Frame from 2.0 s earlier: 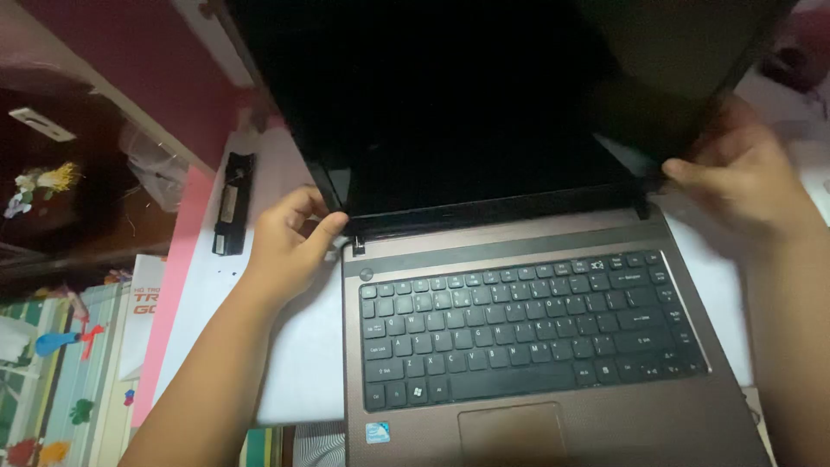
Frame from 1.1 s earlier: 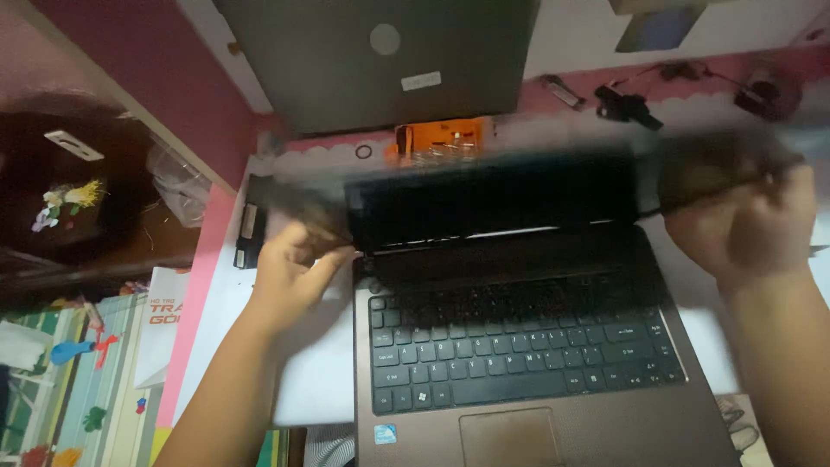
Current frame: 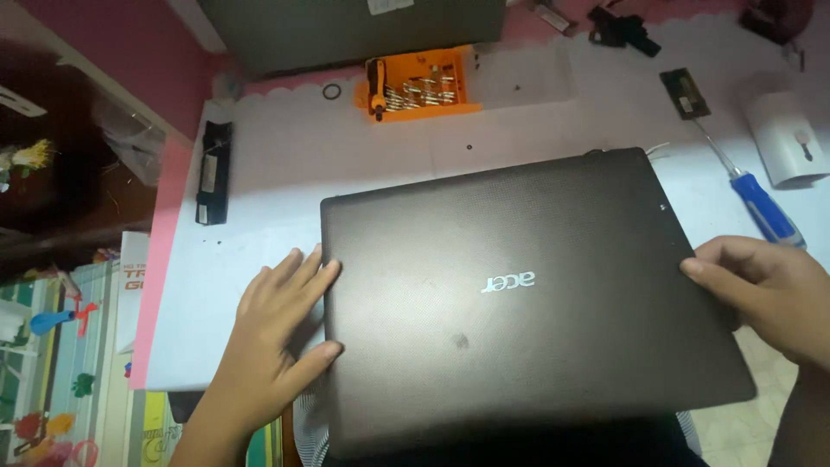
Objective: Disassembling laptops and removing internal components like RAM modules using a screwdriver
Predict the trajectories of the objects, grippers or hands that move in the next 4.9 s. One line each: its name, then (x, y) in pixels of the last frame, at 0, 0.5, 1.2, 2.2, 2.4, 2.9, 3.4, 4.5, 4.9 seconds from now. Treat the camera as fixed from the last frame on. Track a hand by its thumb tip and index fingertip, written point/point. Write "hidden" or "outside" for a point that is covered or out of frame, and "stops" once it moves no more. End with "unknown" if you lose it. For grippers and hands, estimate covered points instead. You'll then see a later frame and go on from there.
dark brown Acer laptop: (519, 292) (516, 284) (545, 172) (528, 188) (532, 186) (525, 187) (536, 183) (516, 208) (494, 237)
left hand: (339, 345)/(336, 266) (358, 330)/(332, 257) (302, 246)/(280, 183) (360, 314)/(340, 204) (287, 323)/(314, 229) (264, 333)/(325, 248) (260, 339)/(325, 248) (320, 338)/(318, 254) (260, 329)/(279, 252)
right hand: (691, 261)/(691, 289) (668, 249)/(663, 249) (754, 88)/(760, 104) (717, 134)/(707, 92) (740, 102)/(713, 91) (723, 106)/(714, 91) (681, 208)/(688, 145) (729, 164)/(690, 137) (697, 188)/(673, 182)

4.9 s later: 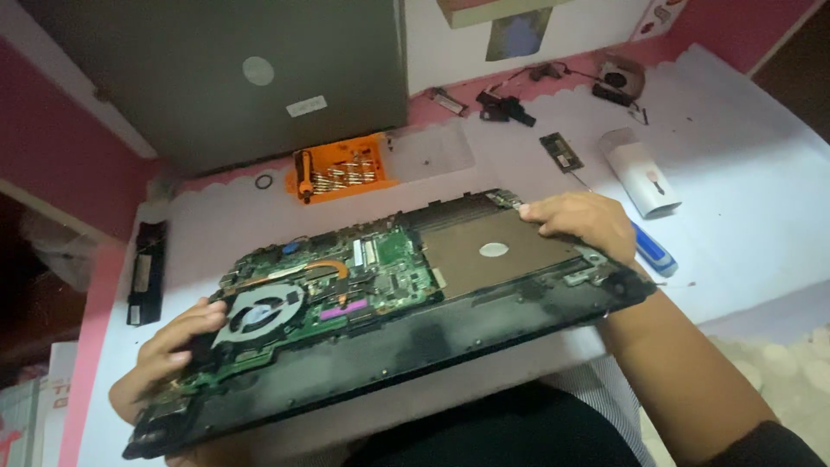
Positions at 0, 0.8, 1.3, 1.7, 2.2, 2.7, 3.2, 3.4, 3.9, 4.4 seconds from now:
dark brown Acer laptop: (396, 305) (389, 297) (407, 272) (378, 262) (405, 255) (489, 177) (210, 167) (250, 168) (541, 113) (423, 269)
left hand: (170, 436)/(188, 352) (138, 297)/(158, 316) (216, 347)/(262, 325) (229, 387)/(248, 292) (232, 349)/(254, 342) (260, 258)/(376, 244) (410, 242)/(477, 226) (475, 256)/(523, 248) (358, 174)/(365, 192) (287, 289)/(273, 324)
right hand: (557, 238)/(544, 234) (547, 237)/(526, 235) (521, 188)/(535, 132) (516, 125)/(482, 141) (525, 260)/(490, 236) (541, 288)/(534, 257) (436, 154)/(449, 97) (492, 124)/(477, 141) outside (557, 254)/(580, 251)

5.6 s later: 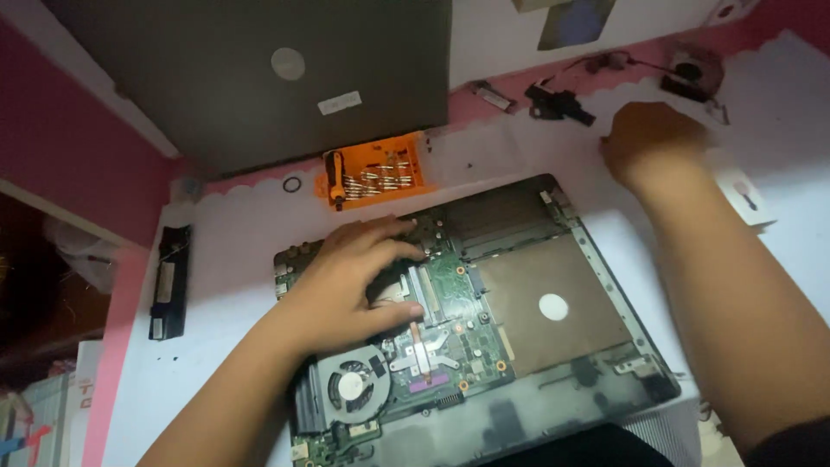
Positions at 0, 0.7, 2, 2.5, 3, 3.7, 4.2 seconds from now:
green RAM module: hidden (448, 275) (432, 271) (432, 275) (424, 274) (450, 242) (449, 244)
left hand: (419, 313)/(425, 258) (412, 289)/(415, 244) (429, 321)/(411, 240) (434, 325)/(411, 244) (429, 324)/(409, 246) (427, 300)/(404, 211) (412, 301)/(408, 219)
right hand: (604, 139)/(631, 136) (456, 249)/(455, 248) (441, 258)/(436, 239) (438, 263)/(429, 248) (444, 282)/(427, 273) (452, 231)/(451, 212) (452, 234)/(456, 214)

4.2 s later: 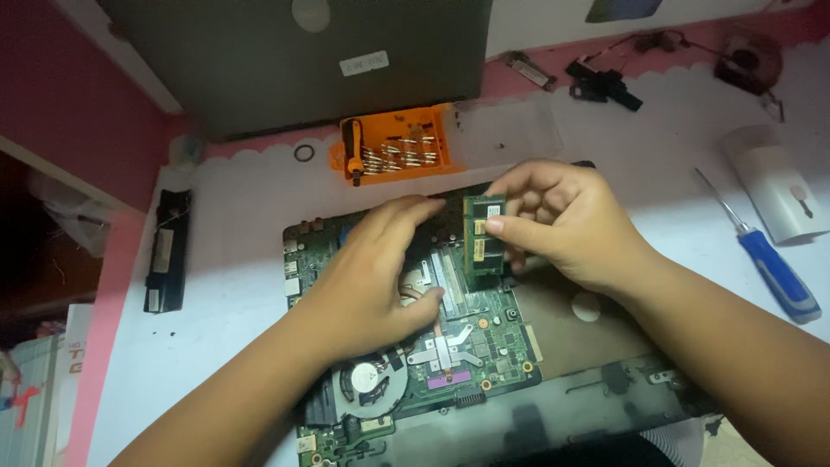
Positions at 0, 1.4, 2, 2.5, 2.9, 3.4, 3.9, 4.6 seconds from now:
green RAM module: (485, 236) (466, 280) (467, 278) (467, 276) (467, 274) (461, 271) stops
left hand: (438, 296)/(440, 205) (454, 297)/(447, 249) (455, 302)/(443, 262) (454, 300)/(444, 257) (449, 287)/(444, 280) (399, 252)/(398, 223) (334, 310)/(339, 244) (281, 387)/(340, 234)
right hand: (488, 224)/(492, 203) (461, 274)/(454, 237) (492, 308)/(461, 267) (499, 300)/(463, 265) (504, 261)/(474, 266) (560, 157)/(573, 157) (569, 158)/(591, 149) (608, 118)/(610, 120)

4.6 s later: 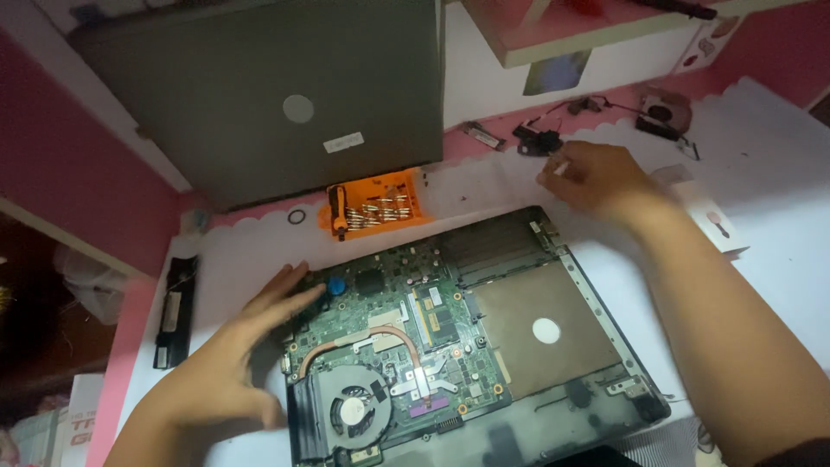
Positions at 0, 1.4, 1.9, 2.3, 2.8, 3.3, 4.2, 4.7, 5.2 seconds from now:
dark brown Acer laptop: (467, 350) (463, 350) (466, 347) (465, 349) (455, 332) (460, 339) (376, 221) (372, 232) (378, 248)
left hand: (276, 421)/(326, 289) (321, 351)/(298, 267) (327, 347)/(307, 276) (326, 351)/(302, 278) (320, 339)/(291, 260) (318, 340)/(325, 314) (196, 246)/(219, 235) (204, 257)/(226, 245) (222, 306)/(220, 279)
right hand: (544, 176)/(548, 177) (521, 211)/(573, 239) (522, 218)/(565, 240) (531, 227)/(553, 243) (528, 200)/(528, 222) (522, 181)/(515, 195) (548, 173)/(512, 165) (534, 183)/(512, 170) (551, 216)/(531, 183)

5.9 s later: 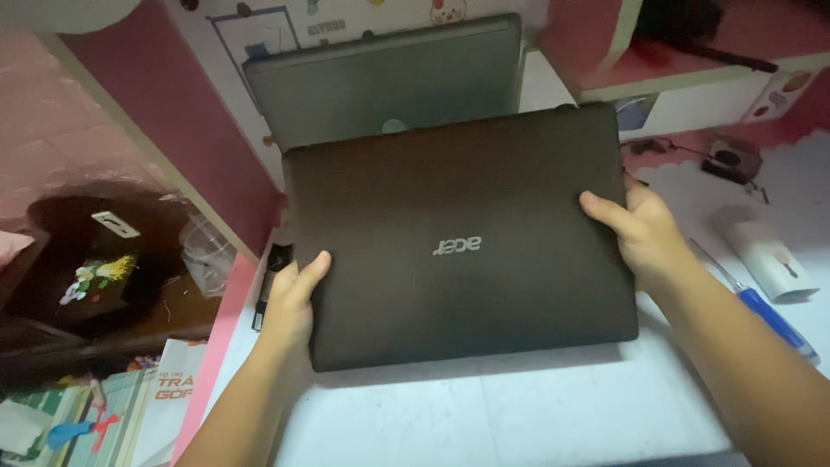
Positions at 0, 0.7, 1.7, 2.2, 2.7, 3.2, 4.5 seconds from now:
dark brown Acer laptop: (460, 240) (403, 121) (65, 277) outside outside (13, 291) (257, 186)
grey laptop with round logo and white sticker: (389, 91) hidden (449, 156) (423, 134) (482, 301) (559, 415) (531, 391)
left hand: (334, 250)/(344, 244) (253, 297)/(305, 223) (33, 463)/(80, 358) outside outside outside (189, 290)/(231, 243)
right hand: (578, 199)/(579, 185) (651, 107)/(632, 61) (390, 119)/(407, 54) (387, 120)/(362, 19) (464, 249)/(514, 140) (518, 338)/(537, 277) (467, 222)/(474, 210)

